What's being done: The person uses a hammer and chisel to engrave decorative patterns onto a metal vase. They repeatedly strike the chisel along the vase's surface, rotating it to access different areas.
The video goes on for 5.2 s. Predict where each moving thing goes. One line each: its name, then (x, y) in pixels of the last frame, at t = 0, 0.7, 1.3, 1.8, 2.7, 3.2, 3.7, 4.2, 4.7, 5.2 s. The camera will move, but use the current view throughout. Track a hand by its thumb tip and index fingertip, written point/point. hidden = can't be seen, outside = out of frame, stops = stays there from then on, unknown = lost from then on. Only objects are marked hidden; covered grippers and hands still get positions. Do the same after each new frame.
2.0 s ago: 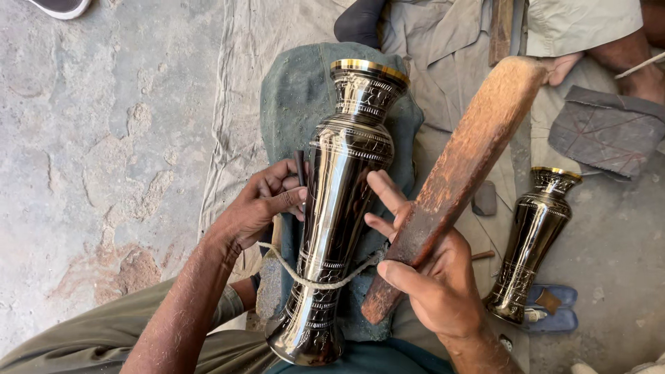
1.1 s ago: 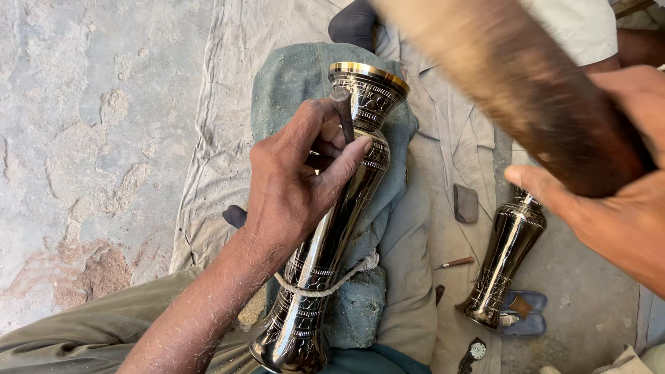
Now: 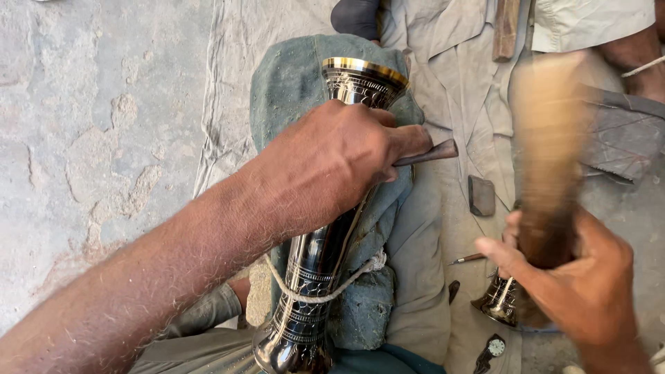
wooden mallet stick: (548, 182) (604, 197) (490, 58) outside (474, 86) (638, 80) (647, 179) (573, 127) (630, 233) (655, 232)
metal chisel: (421, 155) (359, 104) (365, 122) (338, 121) (364, 118) (314, 119) (388, 113) (409, 128) (413, 156) (356, 120)
left hand: (403, 156)/(433, 135) (367, 144)/(359, 93) (369, 158)/(359, 116) (364, 147)/(345, 101) (370, 146)/(371, 96) (343, 142)/(314, 111) (380, 146)/(381, 101) (391, 160)/(407, 114) (391, 174)/(424, 133) (363, 152)/(348, 113)
right hand: (485, 244)/(511, 231) (517, 249)/(548, 204) (592, 98)/(570, 92) (597, 117)/(595, 103) (547, 132)/(545, 78) (528, 63)/(525, 38) (590, 158)/(612, 120) (528, 205)/(555, 185) (512, 241)/(532, 232) (604, 230)/(623, 204)

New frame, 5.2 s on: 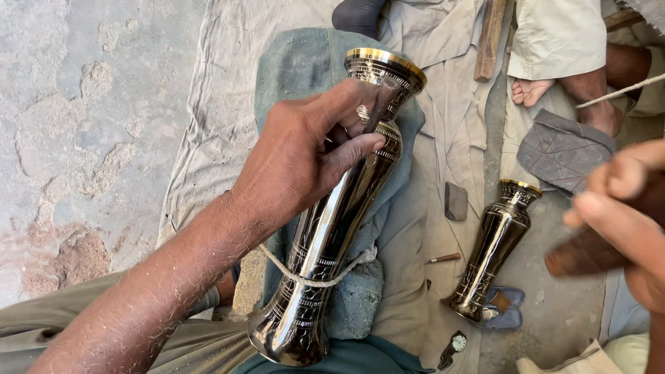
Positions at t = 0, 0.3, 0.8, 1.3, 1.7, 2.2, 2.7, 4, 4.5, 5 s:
wooden mallet stick: (613, 234) (508, 82) (589, 80) (643, 150) (516, 132) (580, 196) (596, 228) (584, 261) (509, 263) (495, 269)
metal chisel: (377, 112) (378, 119) (369, 123) (381, 113) (410, 131) (424, 156) (407, 119) (424, 166) (396, 158) (416, 211)
left hand: (379, 143)/(371, 104) (380, 147)/(380, 99) (373, 154)/(366, 111) (383, 145)/(369, 116) (406, 157)/(414, 116) (402, 178)/(435, 140) (394, 153)/(394, 119) (398, 175)/(431, 151) (391, 189)/(401, 161) (393, 208)/(442, 196)
right hand: (572, 231)/(591, 209) (577, 152)/(558, 122) (546, 147)/(558, 104) (570, 197)/(577, 141) (531, 197)/(552, 174) (501, 237)/(520, 223) (554, 230)/(581, 218) (514, 271)/(548, 242) (472, 279)/(484, 254) (420, 301)/(446, 284)

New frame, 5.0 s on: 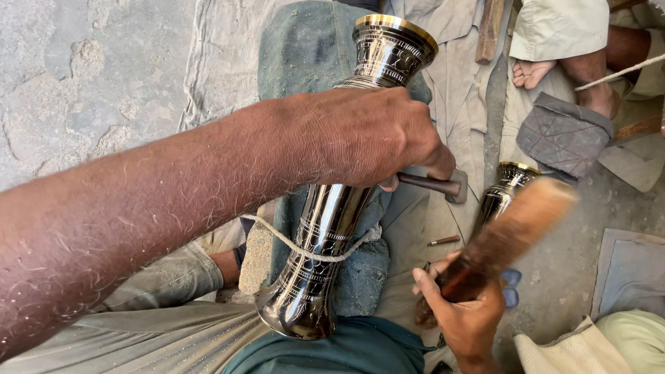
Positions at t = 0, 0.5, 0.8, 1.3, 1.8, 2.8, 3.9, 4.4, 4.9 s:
wooden mallet stick: (499, 244) (529, 278) (556, 248) (535, 120) (465, 88) (508, 50) (540, 166) (541, 243) (476, 260)
metal chisel: (426, 183) (430, 202) (424, 187) (393, 136) (342, 125) (328, 130) (418, 155) (424, 197) (419, 220)
left hand: (403, 180)/(452, 168) (415, 174)/(433, 181) (408, 164)/(450, 167) (380, 167)/(391, 125) (355, 156)/(338, 112) (355, 147)/(326, 131) (395, 176)/(420, 141) (398, 195)/(436, 181) (398, 195)/(420, 201)
right hand: (424, 277)/(450, 260) (427, 266)/(441, 267) (447, 253)/(464, 250) (514, 188)/(535, 153) (518, 117)/(524, 101) (534, 109)/(525, 52) (500, 231)/(528, 200) (447, 260)/(465, 253) (444, 256)/(464, 252)

